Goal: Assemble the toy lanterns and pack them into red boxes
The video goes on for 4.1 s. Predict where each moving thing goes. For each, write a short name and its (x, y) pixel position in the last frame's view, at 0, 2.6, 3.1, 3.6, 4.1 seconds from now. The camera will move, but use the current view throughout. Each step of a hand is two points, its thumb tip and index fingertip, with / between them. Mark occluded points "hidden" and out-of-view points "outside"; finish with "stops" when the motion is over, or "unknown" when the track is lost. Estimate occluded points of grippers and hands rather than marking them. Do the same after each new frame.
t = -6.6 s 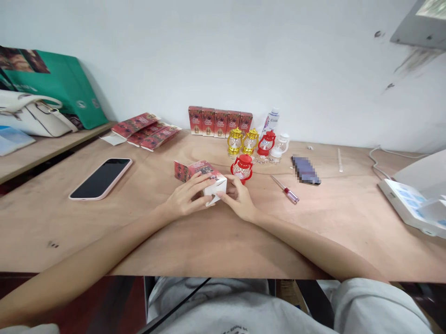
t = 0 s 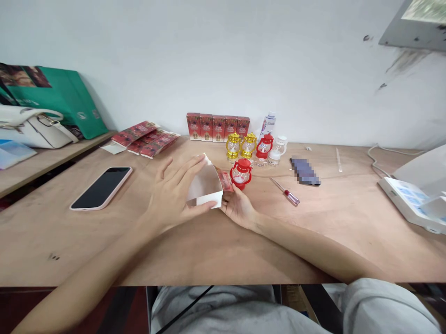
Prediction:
red lantern box: (210, 184) (219, 190) (219, 188) (221, 187) (220, 185)
red toy lantern: (241, 173) (222, 159) (222, 168) (222, 168) hidden
left hand: (215, 200)/(210, 162) (211, 181)/(225, 150) unknown
right hand: (230, 182)/(219, 186) (223, 177)/(215, 153) (227, 173)/(224, 169) (222, 170)/(221, 169) (225, 163)/(217, 158)

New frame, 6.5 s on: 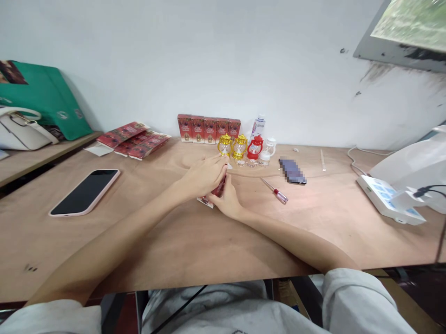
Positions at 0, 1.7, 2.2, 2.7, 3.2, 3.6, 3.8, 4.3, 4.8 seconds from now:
red lantern box: (215, 190) (183, 135) (184, 132) stops
gold toy lantern: (224, 146) (224, 146) (224, 146) (224, 146) (224, 146) (217, 144) (191, 155) (182, 160) (185, 161)
right hand: (204, 194)/(217, 177) (189, 148)/(194, 143) (193, 145)/(194, 139) (189, 147)/(197, 139) (213, 140)/(212, 132) (225, 146)/(223, 139) (201, 164)/(210, 163) (216, 167)/(216, 159) (206, 190)/(205, 178)

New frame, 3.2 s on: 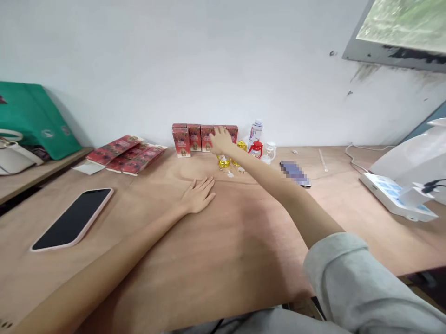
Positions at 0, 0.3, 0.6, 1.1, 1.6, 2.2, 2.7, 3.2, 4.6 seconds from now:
gold toy lantern: (224, 161) (220, 155) (196, 171) (185, 175) (188, 177) (182, 173) (196, 176) (196, 178) (210, 195)
left hand: (212, 194)/(213, 182) (217, 195)/(214, 181) (204, 181)/(206, 172) (194, 174)/(182, 168) (197, 174)/(189, 169) (192, 173)/(183, 168) (207, 184)/(196, 172) (206, 189)/(195, 174) (207, 195)/(214, 181)
right hand: (211, 149)/(210, 141) (224, 155)/(222, 147) (202, 176)/(211, 174) (217, 177)/(216, 168) (209, 203)/(206, 189) (218, 172)/(211, 169) (230, 203)/(214, 198) (225, 208)/(219, 206) (221, 208)/(222, 209)

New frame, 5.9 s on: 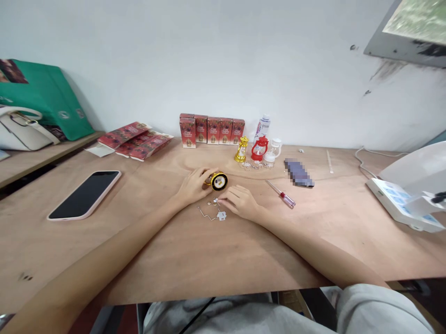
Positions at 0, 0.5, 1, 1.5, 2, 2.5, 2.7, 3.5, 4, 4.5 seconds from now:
gold toy lantern: (217, 181) (217, 181) (218, 182) (219, 185) (220, 188) (220, 184) (219, 181) (219, 183) (220, 188) (221, 189)
left hand: (212, 186)/(219, 170) (211, 185)/(218, 170) (210, 185)/(218, 171) (212, 188)/(220, 174) (213, 189)/(223, 178) (211, 187)/(219, 174) (211, 186)/(217, 171) (212, 187)/(219, 173) (214, 190)/(223, 178) (215, 189)/(224, 179)
right hand: (220, 200)/(221, 201) (217, 204)/(217, 204) (217, 207)/(218, 205) (227, 190)/(226, 193) (226, 190)/(230, 194) (216, 208)/(210, 203) (216, 207)/(215, 205) (225, 193)/(227, 195) (227, 189)/(229, 193) (226, 189)/(230, 187)

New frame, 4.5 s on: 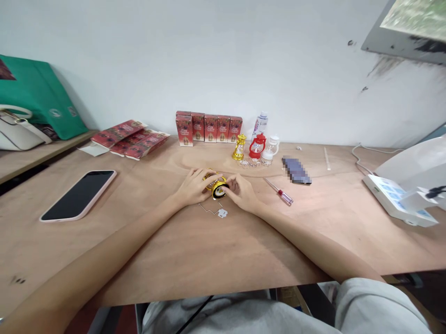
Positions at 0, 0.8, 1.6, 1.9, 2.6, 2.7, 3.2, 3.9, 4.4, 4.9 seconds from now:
gold toy lantern: (218, 187) (217, 182) (208, 169) (208, 169) (212, 173) (214, 176) (218, 182) stops
white battery cover: (222, 213) (222, 213) (221, 212) (223, 212) (222, 188) (220, 190) (222, 184) stops
left hand: (212, 188)/(221, 177) (212, 186)/(217, 172) (211, 179)/(205, 164) (211, 179)/(205, 166) (211, 181)/(208, 168) (211, 183)/(211, 167) (215, 189)/(217, 173) stops
right hand: (223, 187)/(227, 186) (222, 191)/(225, 184) (218, 216)/(215, 210) (219, 208)/(220, 211) (228, 193)/(219, 194) (227, 196)/(218, 198) (229, 192)/(222, 194) stops

